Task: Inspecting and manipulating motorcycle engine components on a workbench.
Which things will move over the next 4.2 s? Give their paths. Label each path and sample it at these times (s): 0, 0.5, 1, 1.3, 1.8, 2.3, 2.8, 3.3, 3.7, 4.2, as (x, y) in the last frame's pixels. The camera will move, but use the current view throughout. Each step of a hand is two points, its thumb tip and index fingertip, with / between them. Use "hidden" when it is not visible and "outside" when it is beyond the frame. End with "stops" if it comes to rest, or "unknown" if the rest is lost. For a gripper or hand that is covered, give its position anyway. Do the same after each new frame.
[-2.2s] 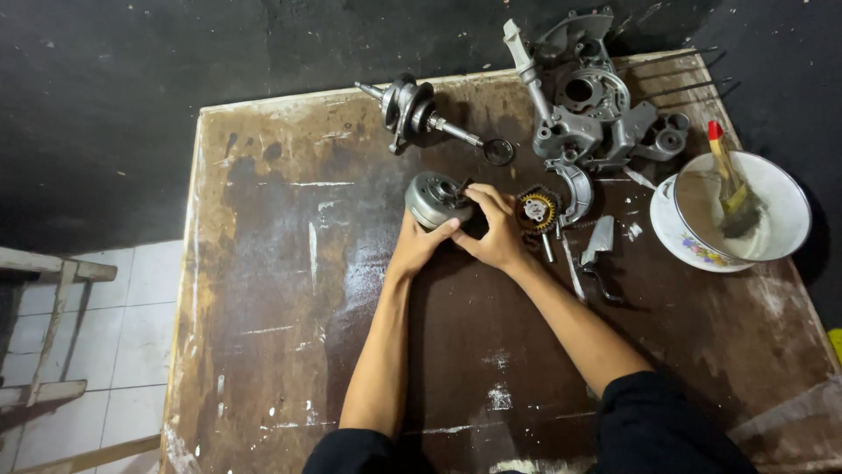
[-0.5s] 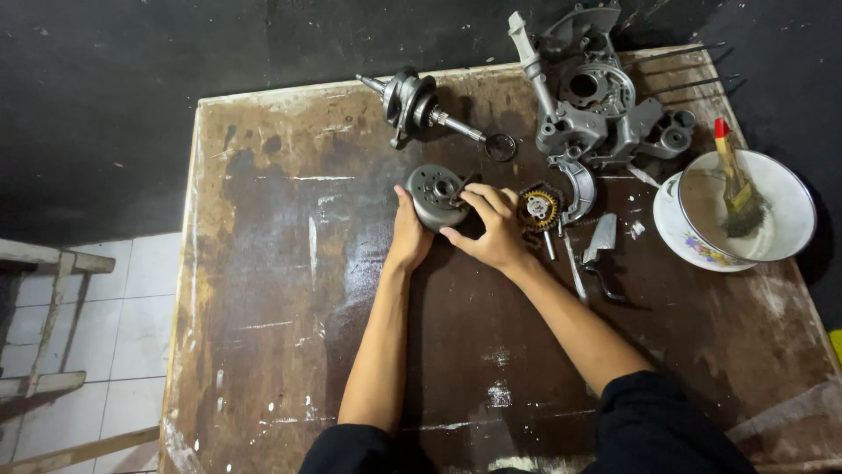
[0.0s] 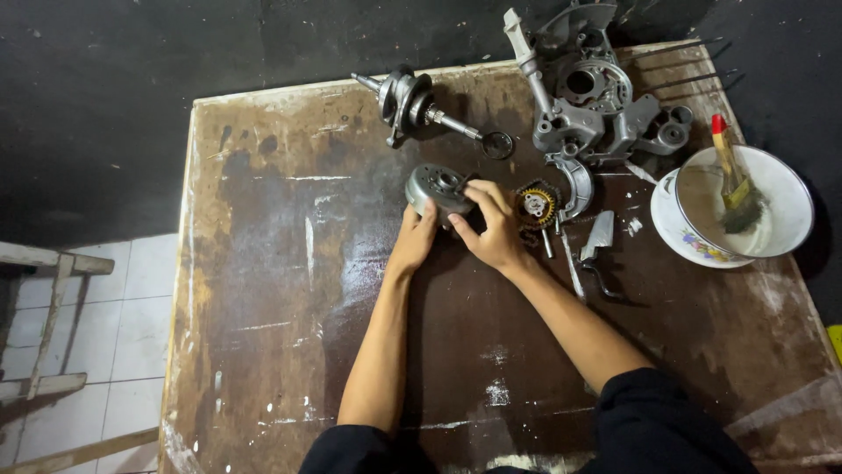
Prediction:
left hand: (430, 198)/(444, 192) (392, 189)/(436, 182) (410, 190)/(434, 183) (398, 190)/(432, 181) (436, 202)/(443, 188) (396, 191)/(440, 189) (399, 187)/(442, 185) (411, 187)/(435, 183) (453, 216)/(449, 192) (447, 212)/(444, 189)
right hand: (452, 216)/(466, 190) (444, 241)/(450, 212) (448, 224)/(460, 192) (446, 228)/(459, 197) (443, 221)/(463, 187) (440, 238)/(445, 210) (444, 229)/(460, 192) (443, 236)/(452, 202) (450, 232)/(464, 188) (450, 229)/(460, 194)

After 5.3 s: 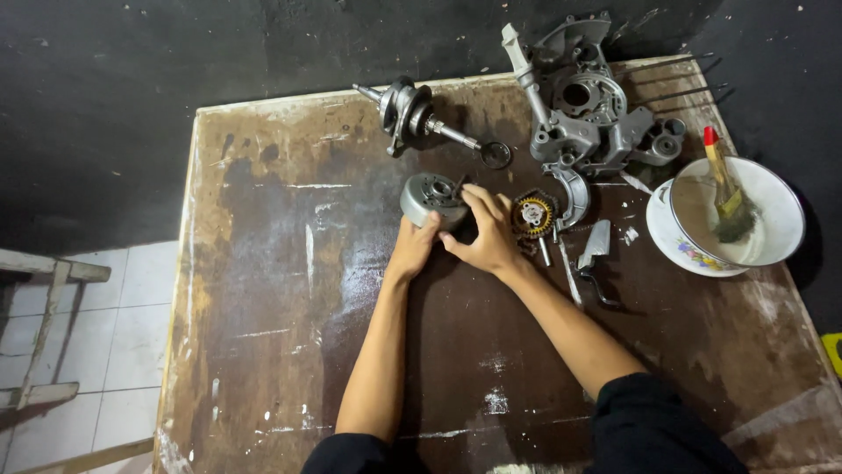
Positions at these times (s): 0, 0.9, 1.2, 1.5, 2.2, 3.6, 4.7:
dark hex key: (459, 187) (459, 188) (453, 191) (453, 193) (442, 213) (456, 194) (451, 209)
left hand: (436, 210)/(443, 201) (427, 203)/(442, 207) (414, 199)/(441, 204) stops
right hand: (446, 235)/(463, 191) (445, 236)/(461, 193) (448, 230)/(454, 199) (454, 225)/(462, 198) (445, 245)/(450, 215) (445, 235)/(462, 192) (448, 239)/(457, 210)

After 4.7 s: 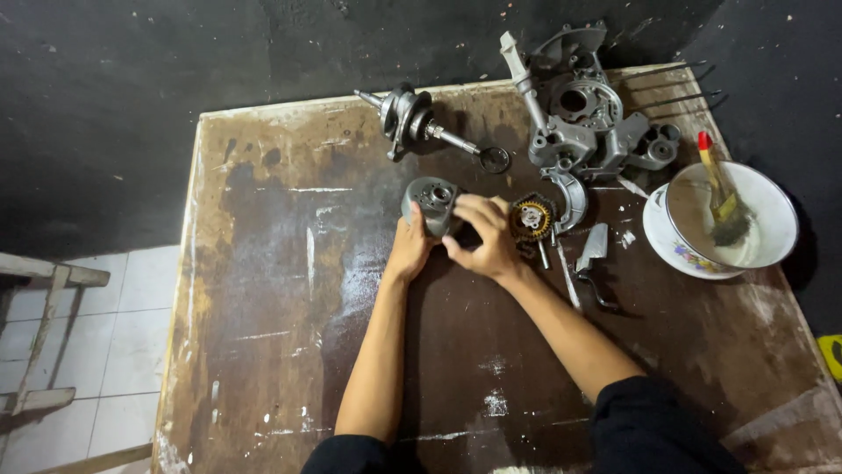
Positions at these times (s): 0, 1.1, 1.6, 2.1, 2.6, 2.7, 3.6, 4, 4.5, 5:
left hand: (412, 203)/(443, 211) (412, 200)/(440, 202) (412, 200)/(440, 206) (435, 211)/(442, 202) (417, 206)/(439, 205) (409, 205)/(438, 204) (406, 198)/(439, 201) stops
right hand: (447, 240)/(456, 212) (445, 234)/(457, 198) (447, 247)/(449, 218) (446, 238)/(460, 196) (443, 235)/(460, 195) (443, 236)/(460, 196) (445, 249)/(450, 214) (445, 250)/(449, 217) (447, 234)/(459, 201) (444, 243)/(454, 209)

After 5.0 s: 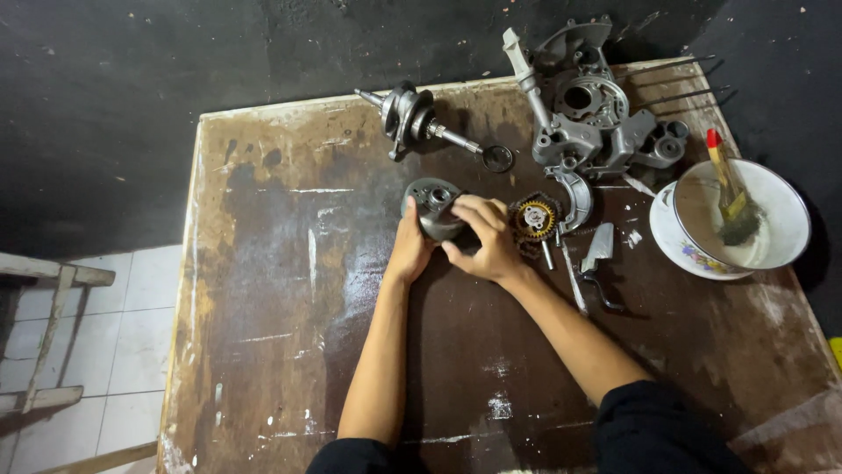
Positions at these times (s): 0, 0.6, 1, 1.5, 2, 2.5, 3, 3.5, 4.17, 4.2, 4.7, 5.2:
left hand: (406, 199)/(439, 201) (410, 199)/(442, 202) (409, 200)/(440, 207) (407, 198)/(440, 202) (396, 199)/(435, 195) (434, 212)/(443, 209) (407, 204)/(430, 204) (396, 199)/(435, 195) stops
right hand: (446, 246)/(455, 211) (449, 240)/(453, 216) (449, 237)/(453, 211) (446, 240)/(455, 207) (440, 235)/(458, 191) (448, 228)/(463, 191) (443, 249)/(446, 217) (447, 233)/(456, 201) (449, 237)/(456, 205) (448, 242)/(454, 210) (448, 232)/(463, 193) (445, 247)/(453, 209)

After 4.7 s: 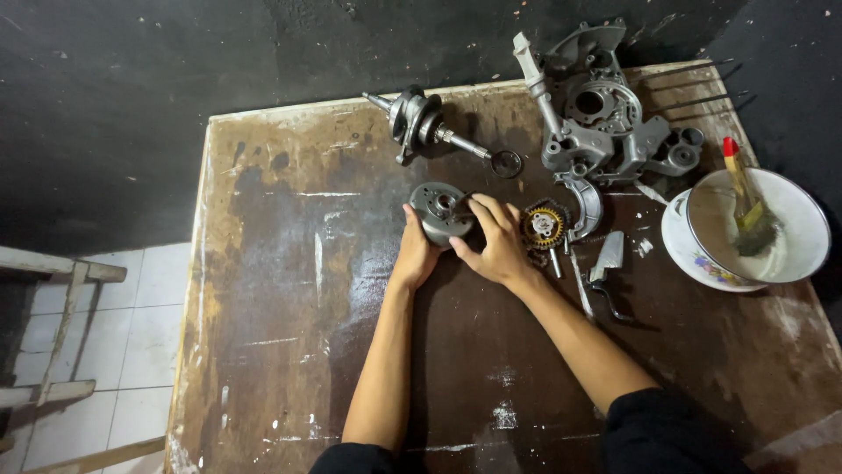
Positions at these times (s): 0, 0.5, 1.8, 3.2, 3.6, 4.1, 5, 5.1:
dark hex key: (464, 203) (452, 218) (457, 208) (452, 218) (458, 203) (446, 222) (450, 214) (458, 204)
left hand: (404, 207)/(444, 203) (404, 203)/(444, 199) (403, 204)/(444, 201) (388, 208)/(440, 196) (444, 223)/(447, 212) (418, 216)/(443, 210) (425, 212)/(441, 209) (426, 213)/(441, 206)
right hand: (455, 241)/(471, 201) (452, 255)/(460, 217) (454, 247)/(462, 216) (452, 251)/(457, 221) (450, 238)/(463, 201) (449, 259)/(454, 220) (450, 257)/(457, 216) (451, 249)/(464, 202)

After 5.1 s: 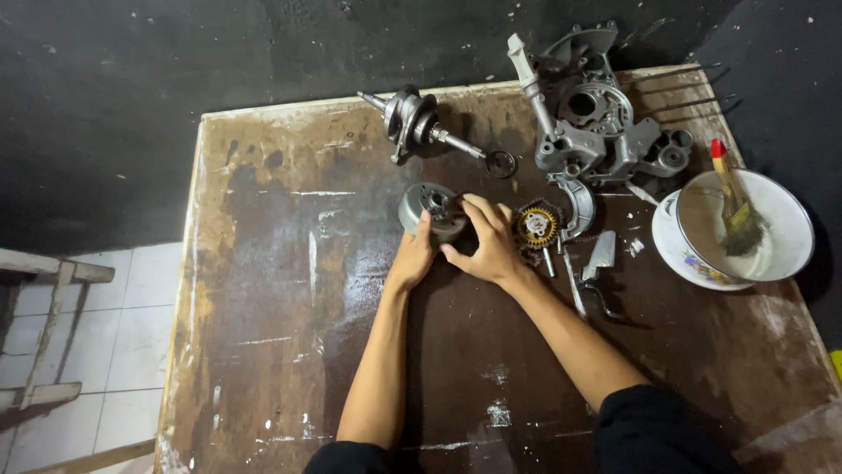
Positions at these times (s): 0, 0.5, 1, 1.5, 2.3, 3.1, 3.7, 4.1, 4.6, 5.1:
dark hex key: (454, 203) (447, 207) (447, 217) (454, 203) (446, 216) (453, 203) (454, 208) (445, 219) (449, 214) (454, 205)
left hand: (422, 212)/(436, 205) (420, 211)/(438, 206) (420, 213)/(437, 208) (419, 213)/(434, 208) (422, 212)/(439, 210) (429, 215)/(439, 203) (416, 215)/(437, 206) (409, 214)/(438, 207) (399, 212)/(441, 210) (406, 211)/(441, 216)
right hand: (446, 248)/(460, 201) (447, 253)/(455, 213) (447, 255)/(455, 219) (447, 249)/(460, 208) (447, 257)/(454, 217) (445, 241)/(459, 201) (449, 244)/(460, 213) (445, 259)/(451, 223) (446, 249)/(454, 219) (451, 242)/(462, 207)

